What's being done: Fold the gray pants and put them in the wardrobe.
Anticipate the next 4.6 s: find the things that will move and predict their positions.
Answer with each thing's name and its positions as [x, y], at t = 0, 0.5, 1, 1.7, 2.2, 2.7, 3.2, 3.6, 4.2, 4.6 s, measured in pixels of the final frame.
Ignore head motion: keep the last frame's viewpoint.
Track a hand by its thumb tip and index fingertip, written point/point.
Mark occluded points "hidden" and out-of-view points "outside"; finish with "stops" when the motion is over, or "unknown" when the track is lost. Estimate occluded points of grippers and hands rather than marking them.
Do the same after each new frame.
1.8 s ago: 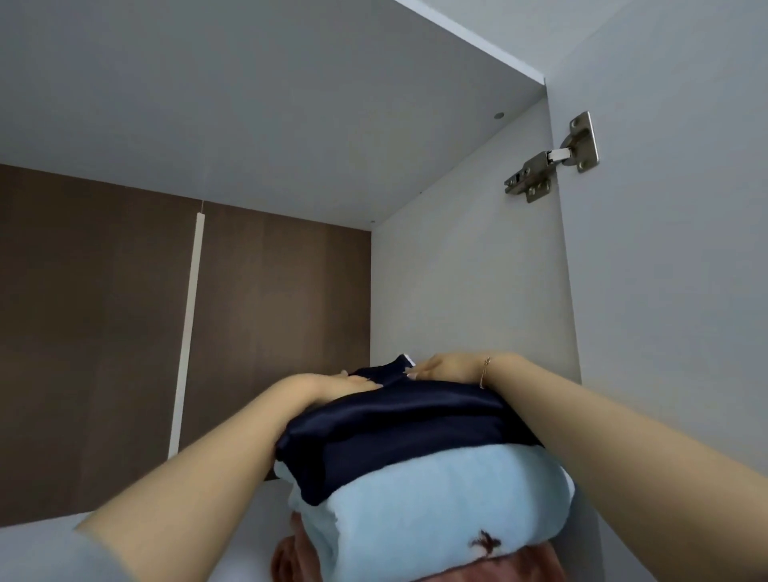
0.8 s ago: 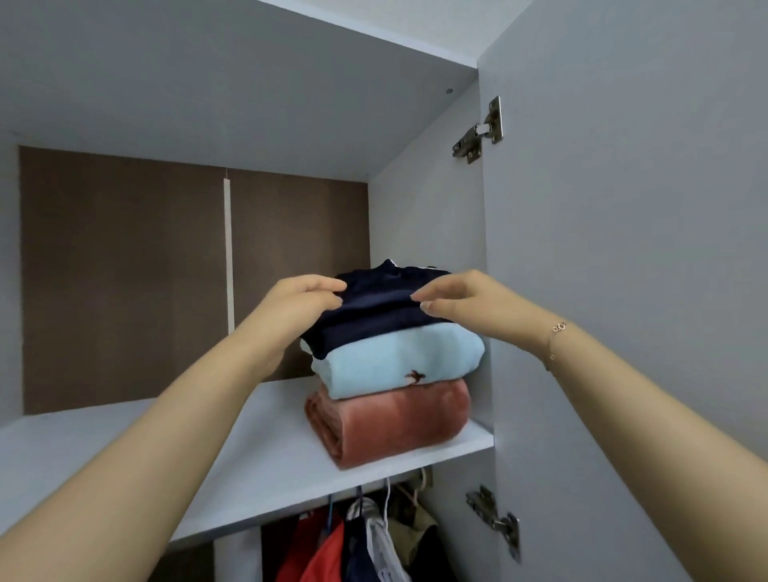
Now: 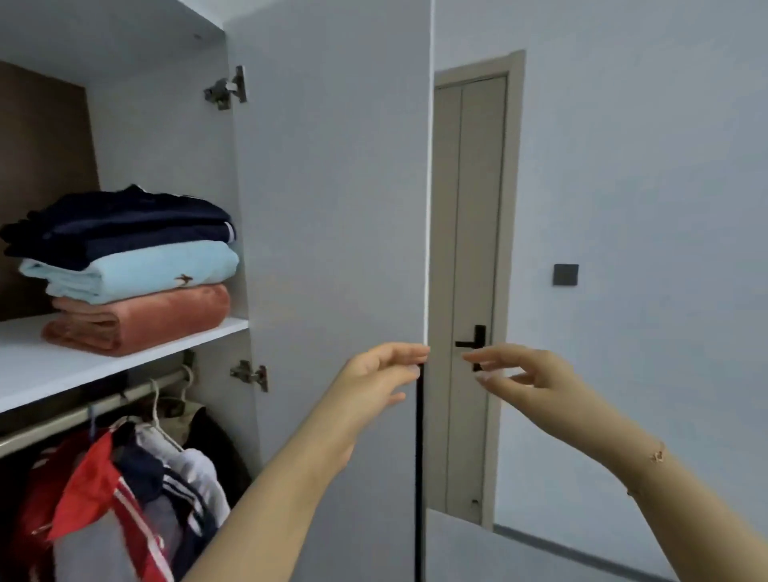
left hand: [413, 371]/[431, 354] outside outside unknown
right hand: [475, 371]/[458, 359] outside unknown

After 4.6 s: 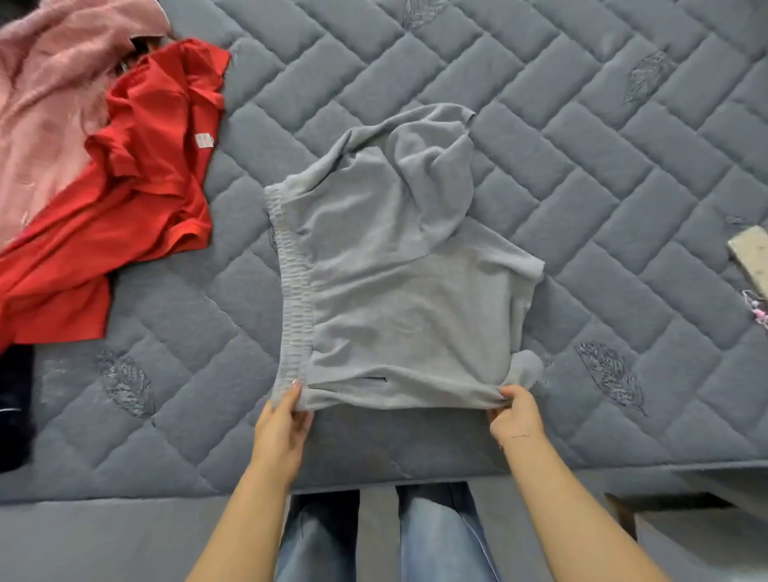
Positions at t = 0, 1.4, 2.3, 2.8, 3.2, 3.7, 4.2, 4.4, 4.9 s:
gray short pants: [396, 276] [430, 277] [421, 258] [408, 248] [419, 251] [425, 317] [440, 294] [443, 329] [431, 355]
left hand: [302, 385]/[304, 377] [438, 308]/[432, 282] [321, 178]/[298, 167] [312, 175]/[303, 188] [326, 259]/[315, 263] [341, 317]/[341, 311] [294, 233]/[304, 224] [332, 345]/[330, 333] [315, 392]/[317, 388]
right hand: [497, 392]/[501, 385] [531, 280]/[542, 261] [463, 127]/[461, 146] [456, 99]/[453, 105] [539, 201]/[531, 193] [523, 297]/[514, 288] [559, 159]/[566, 133] [581, 340]/[579, 327] [546, 434]/[540, 423]

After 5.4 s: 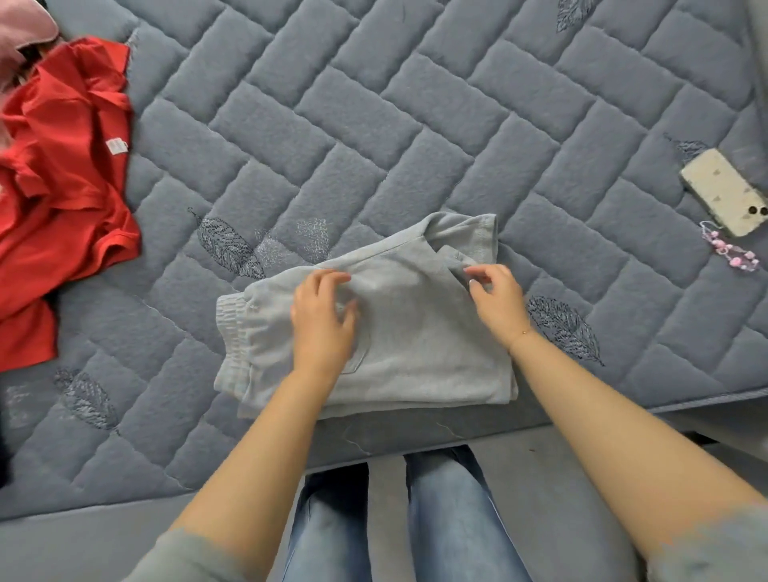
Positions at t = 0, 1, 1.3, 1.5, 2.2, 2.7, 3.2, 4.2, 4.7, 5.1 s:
gray short pants: [384, 326] [411, 308] [403, 301] [399, 306] [385, 316] [371, 323] [360, 332] [385, 331] [381, 339] [377, 337]
left hand: [349, 307]/[347, 282] [420, 222]/[413, 223] [401, 186]/[398, 200] [422, 201]/[415, 209] [369, 279]/[362, 260] [259, 370]/[242, 381] [248, 399]/[253, 393] [399, 235]/[380, 232] [395, 329]/[405, 311] [469, 355]/[442, 300]
right hand: [476, 285]/[467, 274] [490, 211]/[492, 223] [469, 308]/[484, 316] [480, 336]/[505, 352] [491, 334]/[503, 323] [435, 259]/[433, 221] [344, 381]/[351, 311] [450, 243]/[458, 210] [482, 316]/[469, 303] [474, 277]/[478, 256]

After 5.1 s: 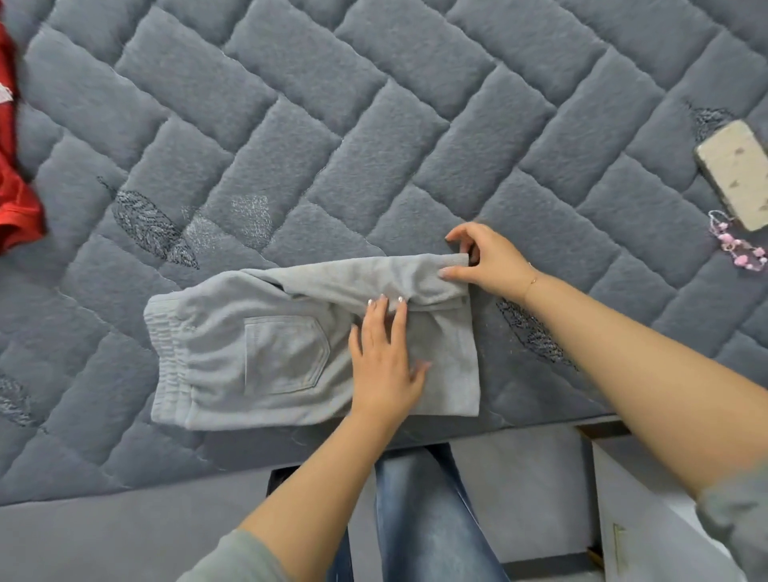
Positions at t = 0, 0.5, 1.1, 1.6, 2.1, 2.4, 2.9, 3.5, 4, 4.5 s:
gray short pants: [324, 342] [314, 342] [219, 373] [226, 359] [233, 347] [231, 358] outside hidden hidden hidden
left hand: [428, 364]/[401, 300] [445, 415]/[446, 392] [253, 460]/[259, 450] [188, 420]/[197, 428] [175, 412]/[179, 420] [168, 403]/[214, 386] outside unknown
right hand: [439, 274]/[447, 247] [439, 288]/[443, 263] [214, 290]/[223, 307] [171, 308]/[168, 294] [157, 304]/[195, 292] [183, 334]/[200, 313] outside/[58, 548] unknown

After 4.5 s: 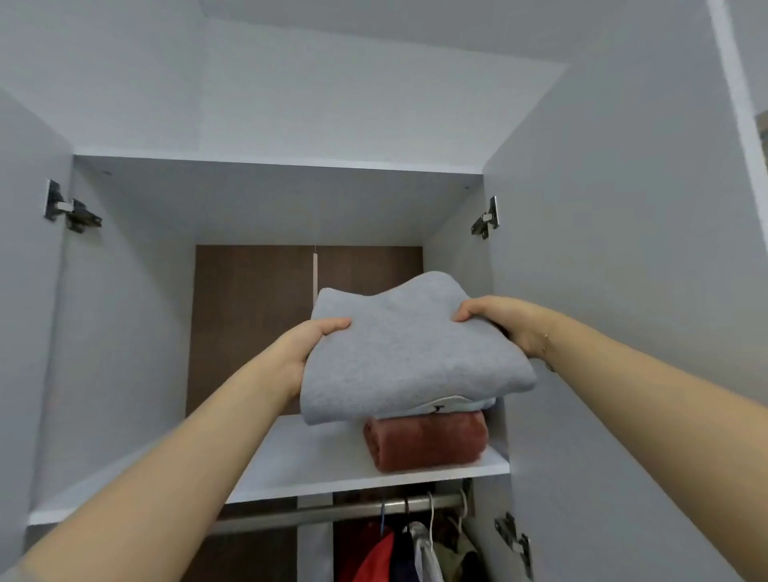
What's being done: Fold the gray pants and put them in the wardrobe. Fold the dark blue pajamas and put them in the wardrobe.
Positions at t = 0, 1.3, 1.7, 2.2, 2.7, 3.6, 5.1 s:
gray short pants: [408, 350] [412, 329] [405, 328] [405, 328] hidden hidden hidden
left hand: [353, 327]/[361, 340] [386, 330]/[387, 330] [387, 312]/[382, 292] [503, 320]/[509, 295] unknown
right hand: [454, 324]/[448, 333] [423, 316]/[431, 320] [449, 315]/[446, 312] [618, 299]/[584, 289] unknown

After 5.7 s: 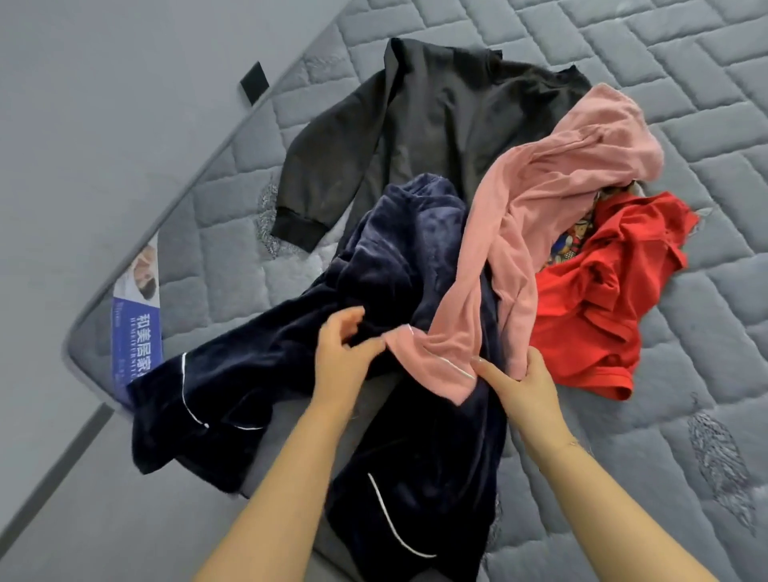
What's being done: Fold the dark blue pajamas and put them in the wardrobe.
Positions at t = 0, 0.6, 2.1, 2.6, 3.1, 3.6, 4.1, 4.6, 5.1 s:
dark blue pajama top: [360, 348] [378, 385] hidden hidden outside outside outside outside outside
pink pajama top: [528, 210] [539, 214] [531, 249] stops
right hand: [473, 357]/[496, 352] [511, 400]/[515, 374] unknown

